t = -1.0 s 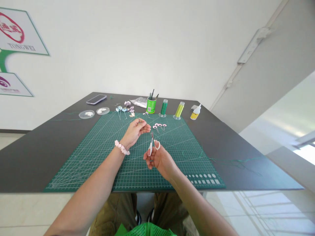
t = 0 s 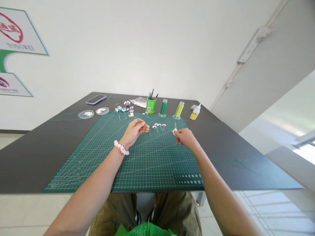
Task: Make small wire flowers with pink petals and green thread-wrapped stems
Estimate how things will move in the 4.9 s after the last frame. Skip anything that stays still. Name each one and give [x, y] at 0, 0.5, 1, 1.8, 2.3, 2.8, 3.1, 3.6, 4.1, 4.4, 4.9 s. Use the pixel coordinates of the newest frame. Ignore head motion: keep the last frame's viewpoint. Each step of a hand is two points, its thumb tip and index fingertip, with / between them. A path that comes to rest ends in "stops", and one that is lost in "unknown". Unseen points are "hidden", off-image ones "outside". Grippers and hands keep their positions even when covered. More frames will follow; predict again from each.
left hand: [146, 122]/[144, 123] [149, 123]/[146, 124] [152, 125]/[148, 125] [152, 127]/[150, 128] [151, 125]/[149, 126] [147, 122]/[146, 123] [145, 122]/[146, 122] [146, 123]/[146, 123] [149, 124]/[147, 124] stops
right hand: [172, 133]/[175, 141] [177, 133]/[177, 132] [146, 126]/[149, 128] [150, 129]/[153, 132] [152, 129]/[153, 133] [152, 129]/[155, 134] [158, 120]/[155, 126] [151, 126]/[152, 128] [155, 123]/[155, 132] [156, 122]/[156, 134] [156, 123]/[156, 136]

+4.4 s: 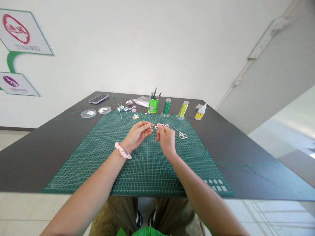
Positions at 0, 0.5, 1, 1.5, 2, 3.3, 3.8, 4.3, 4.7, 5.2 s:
left hand: [152, 124]/[150, 125] [152, 125]/[151, 125] [147, 123]/[147, 123] [149, 124]/[149, 123] [153, 125]/[150, 125] [151, 124]/[148, 124] [152, 125]/[149, 127] [153, 127]/[151, 127] [151, 125]/[149, 127] [143, 123]/[142, 126]
right hand: [157, 123]/[157, 135] [157, 123]/[158, 137] [158, 123]/[155, 125] [156, 126]/[157, 133] [158, 124]/[158, 136] [162, 121]/[155, 131] [152, 129]/[152, 129] [154, 128]/[154, 132] [155, 126]/[155, 129] [167, 123]/[166, 124]

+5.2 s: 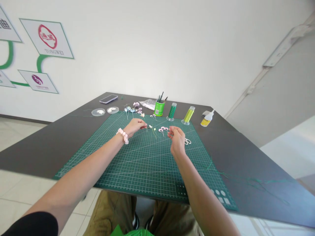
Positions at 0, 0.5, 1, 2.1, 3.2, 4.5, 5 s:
pale bud sprig on green stem: [143, 116] [139, 122] stops
pink petal loop on wire: [171, 129] [171, 129] [171, 129] [171, 129] hidden [153, 126] [151, 124]
left hand: [147, 125]/[146, 128] [141, 127]/[139, 126] [139, 128]/[137, 126] [152, 129]/[149, 132] [141, 121]/[141, 129] [156, 130]/[155, 132] [155, 129]/[152, 131]
right hand: [171, 127]/[170, 128] [171, 128]/[170, 128] [172, 127]/[170, 128] [186, 121]/[182, 130] unknown

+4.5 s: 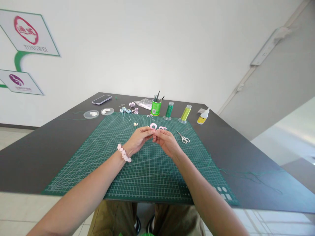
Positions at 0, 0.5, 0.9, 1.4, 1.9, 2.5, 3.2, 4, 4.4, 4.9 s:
pink petal loop on wire: [153, 127] [151, 125] [151, 124] [146, 121] [148, 122] [150, 123] [156, 124] [154, 124] [149, 121] [147, 120]
long green thread strand: [250, 175] [250, 175] [250, 175] [250, 175] [226, 172] [226, 173] [211, 158] [209, 161] [214, 162] [214, 161]
left hand: [156, 131]/[155, 134] [155, 130]/[152, 133] [154, 129]/[152, 131] [151, 126]/[148, 127] [152, 127]/[149, 129] [153, 128]/[151, 129] [156, 130]/[154, 128] [157, 131]/[156, 132] [153, 126]/[151, 127] [148, 123]/[146, 127]
right hand: [154, 132]/[154, 136] [153, 135]/[154, 139] [153, 135]/[153, 139] [156, 135]/[160, 141] [168, 180]/[165, 177] [164, 159]/[166, 163] [157, 130]/[162, 128] [156, 133]/[160, 135] [166, 130]/[163, 134] [171, 141]/[172, 145]

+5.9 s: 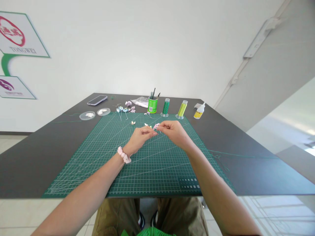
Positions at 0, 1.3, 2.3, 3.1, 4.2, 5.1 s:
pink petal loop on wire: [156, 127] [151, 122] [152, 124] [152, 124] [152, 124] [154, 125]
long green thread strand: [209, 151] [191, 146] [183, 126] [186, 129] [214, 156] [213, 156]
left hand: [158, 134]/[157, 137] [154, 128]/[154, 128] [152, 127]/[150, 132] [152, 127]/[150, 133] [155, 129]/[153, 134] [156, 133]/[155, 136]
right hand: [157, 127]/[159, 134] [167, 126]/[169, 131] [189, 121]/[189, 124] [188, 127]/[189, 131] [153, 130]/[156, 132] [161, 121]/[162, 124]

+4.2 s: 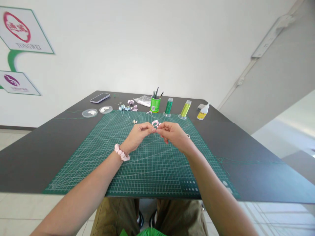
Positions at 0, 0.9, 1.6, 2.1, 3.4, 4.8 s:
pink petal loop on wire: [155, 124] [157, 125] [160, 127] [161, 127] [161, 122] [161, 126]
right hand: [155, 130]/[158, 132] [164, 121]/[165, 124] [161, 124]/[161, 127] [164, 124]/[163, 127] [160, 128]/[159, 133] [157, 127]/[158, 131]

